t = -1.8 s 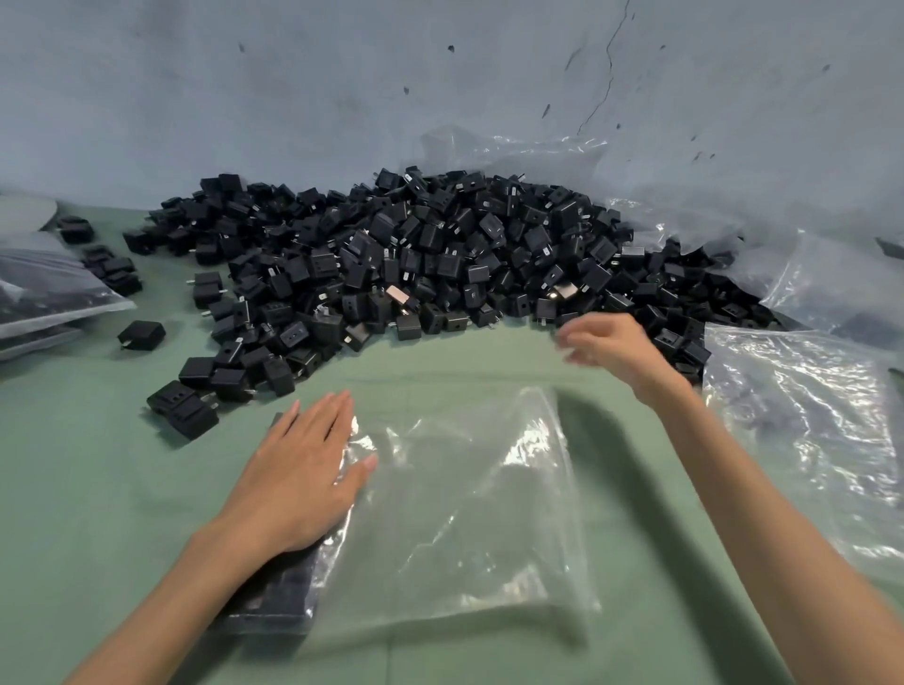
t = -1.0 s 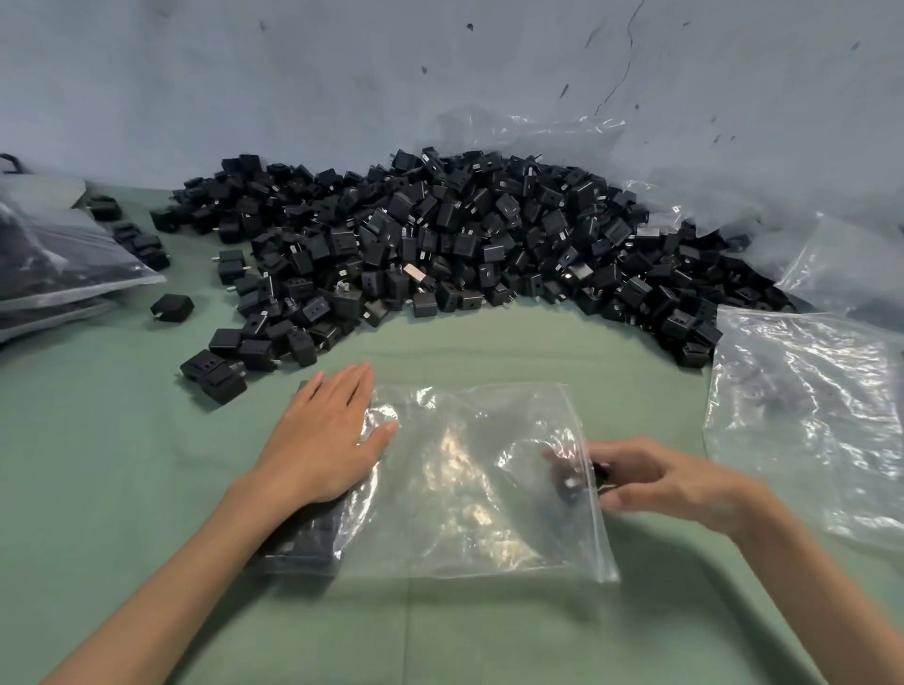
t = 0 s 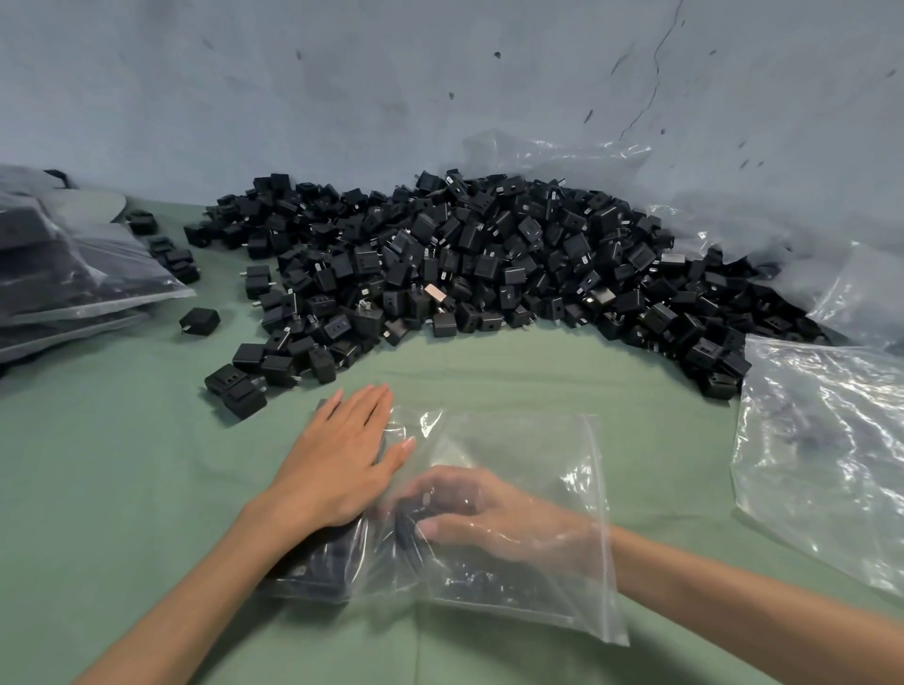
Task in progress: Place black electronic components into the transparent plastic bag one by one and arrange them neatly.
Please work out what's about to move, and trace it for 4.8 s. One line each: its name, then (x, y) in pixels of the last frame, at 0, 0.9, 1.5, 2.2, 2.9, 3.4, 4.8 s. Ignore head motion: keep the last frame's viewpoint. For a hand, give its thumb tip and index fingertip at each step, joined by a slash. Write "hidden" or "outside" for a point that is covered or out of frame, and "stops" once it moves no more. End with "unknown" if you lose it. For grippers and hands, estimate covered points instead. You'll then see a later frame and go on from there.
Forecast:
black USB charger: (412, 525) (391, 565) (371, 580) stops
black USB charger: hidden hidden hidden (491, 319) (633, 488) (459, 500) hidden
left hand: (410, 432)/(391, 373) (410, 435)/(393, 373) (413, 433)/(393, 374) (410, 434)/(390, 373) (412, 435)/(392, 375) (411, 431)/(393, 375) (430, 446)/(404, 385)
right hand: (425, 515)/(405, 492) (406, 567)/(408, 533) (421, 558)/(390, 549) (484, 335)/(485, 307) (617, 511)/(614, 499) (462, 486)/(450, 480) (549, 499)/(529, 512)

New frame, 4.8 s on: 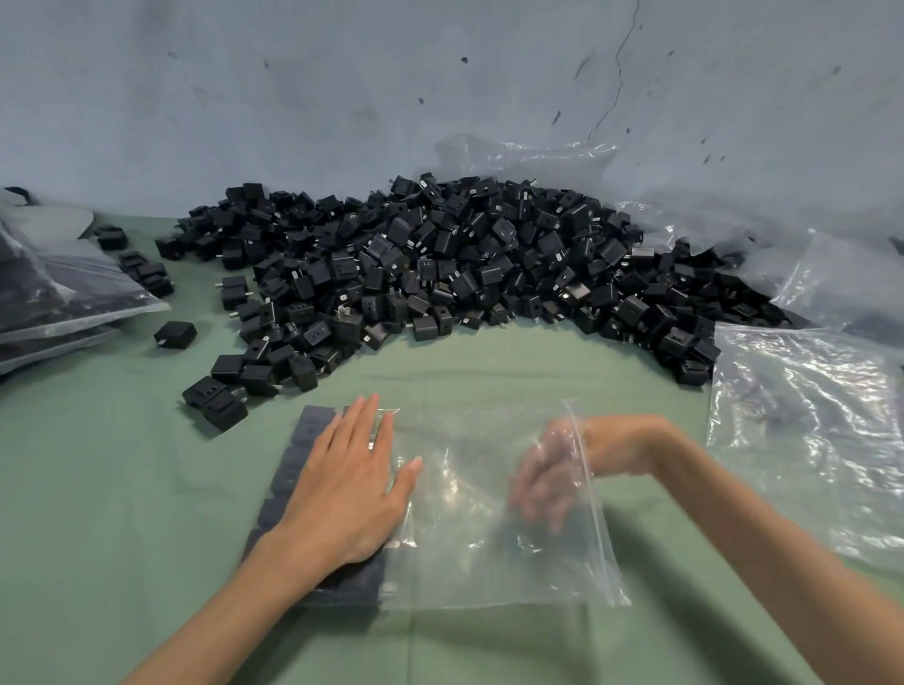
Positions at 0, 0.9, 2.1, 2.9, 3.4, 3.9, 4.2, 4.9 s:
black USB charger: hidden (474, 350) (406, 480) hidden hidden hidden hidden hidden
black USB charger: (424, 328) (424, 328) (424, 328) (424, 328) (424, 328) (464, 335) (597, 404) (419, 468)
left hand: (414, 446)/(386, 388) (418, 453)/(388, 390) (358, 397)/(387, 387) (400, 440)/(385, 391) (407, 448)/(386, 389) (407, 449)/(384, 388) (408, 448)/(383, 390) (395, 437)/(383, 390)
right hand: (533, 491)/(513, 505) (471, 356)/(466, 348) (409, 484)/(391, 434) (450, 508)/(412, 511) (443, 325)/(448, 329) (441, 335)/(448, 334) (585, 405)/(588, 394) (428, 467)/(416, 454)

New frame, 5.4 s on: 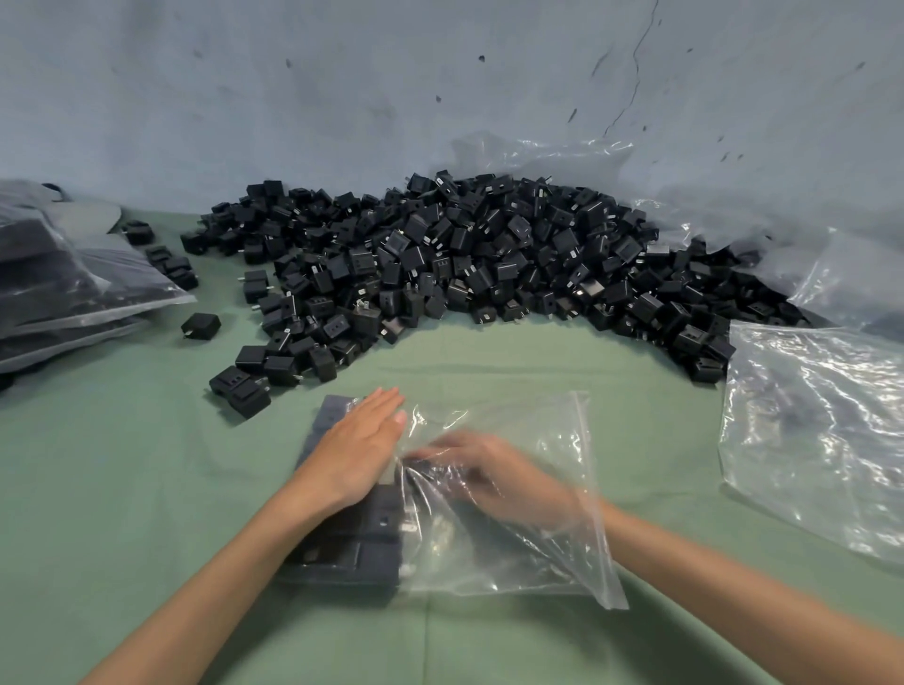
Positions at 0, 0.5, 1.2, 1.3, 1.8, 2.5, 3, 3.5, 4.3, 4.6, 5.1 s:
black USB charger: hidden hidden hidden hidden (481, 350) (460, 446) (418, 438) hidden hidden hidden hidden
black USB charger: hidden hidden hidden hidden (402, 334) (402, 334) (402, 334) (402, 334) (416, 341) (632, 391) (447, 435)
left hand: (404, 408)/(408, 382) (410, 425)/(406, 383) (444, 451)/(406, 382) (442, 451)/(406, 382) (438, 447)/(406, 383) (418, 436)/(403, 380) (419, 431)/(405, 377) (425, 441)/(416, 384) (431, 441)/(422, 390) stops
right hand: (442, 466)/(407, 448) (434, 469)/(412, 457) (428, 308)/(420, 307) (361, 324)/(353, 295) (477, 351)/(473, 342) (460, 457)/(448, 448) (422, 441)/(405, 421) (542, 482)/(506, 491) (419, 346)/(416, 331) (638, 383)/(607, 377) (455, 438)/(446, 418)

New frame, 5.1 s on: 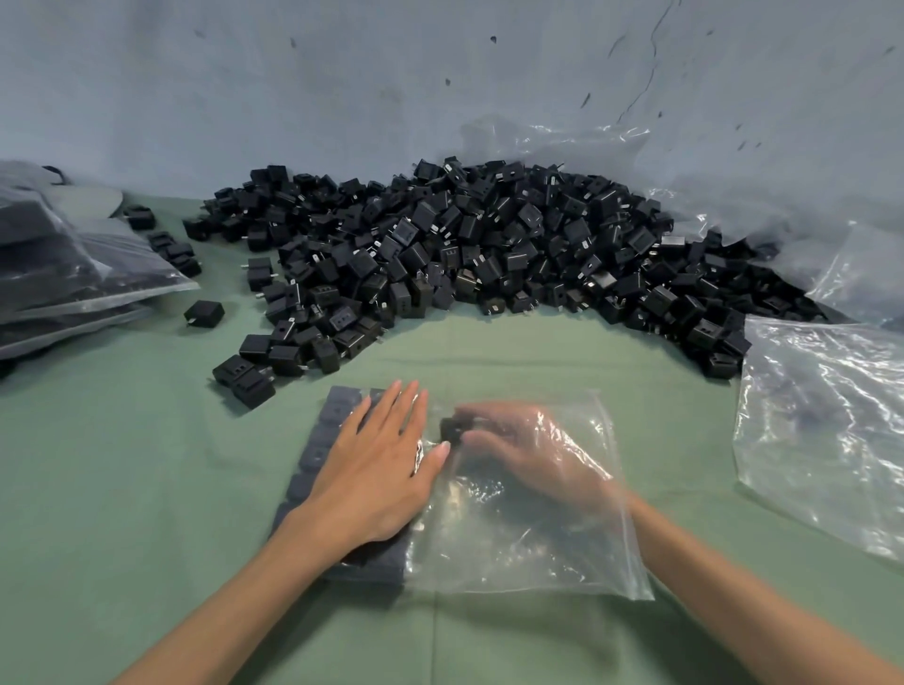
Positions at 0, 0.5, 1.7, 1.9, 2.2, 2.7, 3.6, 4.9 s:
black USB charger: (456, 429) (429, 424) hidden hidden hidden hidden hidden hidden
black USB charger: (493, 305) (493, 305) (493, 305) (486, 305) (492, 313) (669, 442) (454, 415) (454, 418)
left hand: (440, 439)/(421, 376) (442, 437)/(422, 374) (445, 444)/(429, 381) (445, 443)/(429, 381) (446, 445)/(431, 381) (449, 442)/(430, 383) (447, 436)/(429, 384) (439, 376)/(440, 362)
right hand: (463, 432)/(454, 411) (446, 429)/(444, 408) (488, 320)/(476, 298) (490, 317)/(482, 304) (491, 323)/(490, 319) (631, 434)/(638, 447) (451, 426)/(450, 410) (463, 428)/(453, 381)

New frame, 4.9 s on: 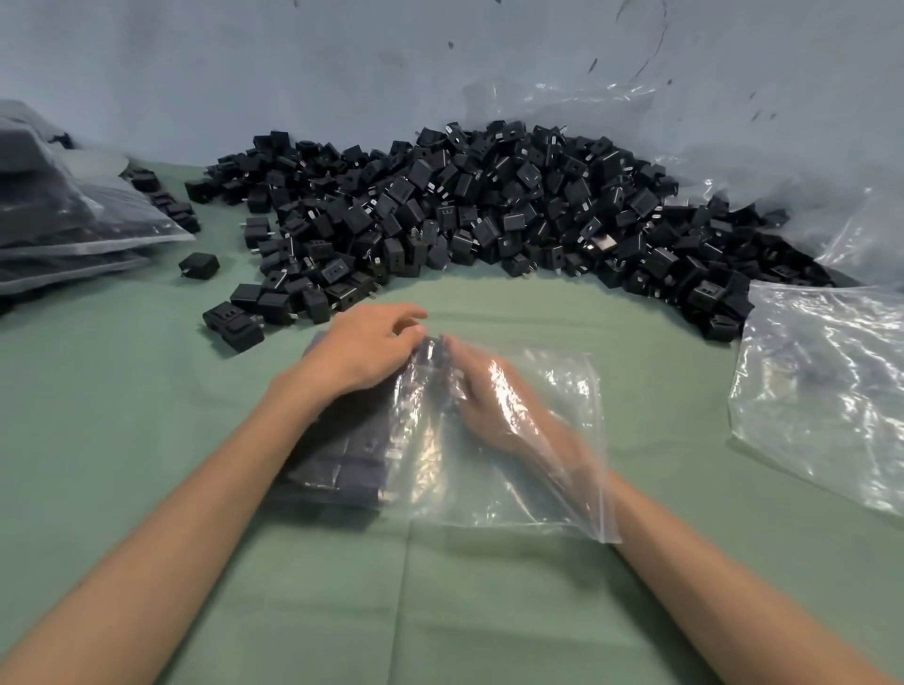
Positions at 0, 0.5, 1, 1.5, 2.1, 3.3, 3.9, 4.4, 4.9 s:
clear zip bag of chargers: (441, 435) (441, 435) (445, 439) (443, 441) (437, 442) stops
black USB charger: (435, 353) (425, 352) hidden hidden (418, 359) (393, 355) stops
black USB charger: (275, 306) (275, 306) (275, 306) (275, 306) (275, 306) (275, 306) (283, 305) (290, 304) (480, 343)
left hand: (426, 320)/(429, 310) (417, 325)/(417, 352) (434, 337)/(441, 346) (448, 328)/(445, 354) (464, 338)/(454, 353) (402, 339)/(411, 340) (332, 281)/(342, 279) (316, 299)/(302, 290) (480, 347)/(489, 324)
right hand: (450, 376)/(442, 331) (457, 373)/(435, 336) (460, 371)/(431, 342) (464, 381)/(447, 370) (452, 387)/(434, 362) (450, 399)/(406, 353) (451, 391)/(416, 347) (585, 404)/(570, 422) (571, 275)/(558, 283)

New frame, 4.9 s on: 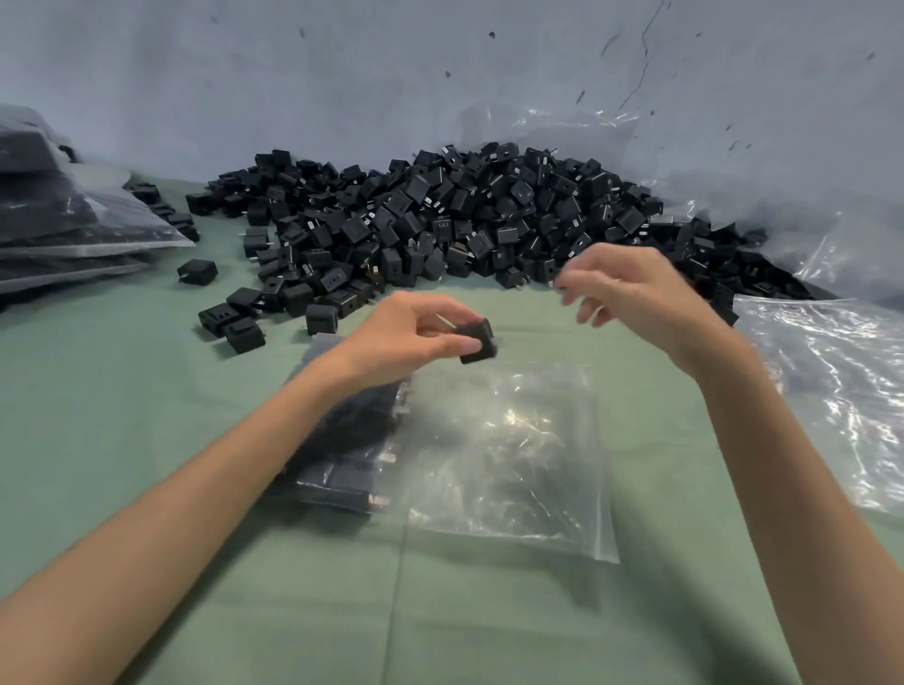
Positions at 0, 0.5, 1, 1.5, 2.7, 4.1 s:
clear zip bag of chargers: (431, 445) (431, 445) (424, 438) (426, 429) (470, 417) (468, 418)
black USB charger: (476, 340) (572, 336) (592, 428) (474, 376) (475, 464) (460, 462)
left hand: (476, 346)/(484, 323) (435, 397)/(452, 326) (388, 387)/(401, 338) (389, 373)/(398, 332) (424, 337)/(423, 322) (423, 337)/(422, 323)
right hand: (563, 276)/(552, 283) (563, 333)/(553, 330) (590, 438)/(539, 403) (473, 383)/(463, 374) (485, 452)/(473, 437) (476, 457)/(468, 444)

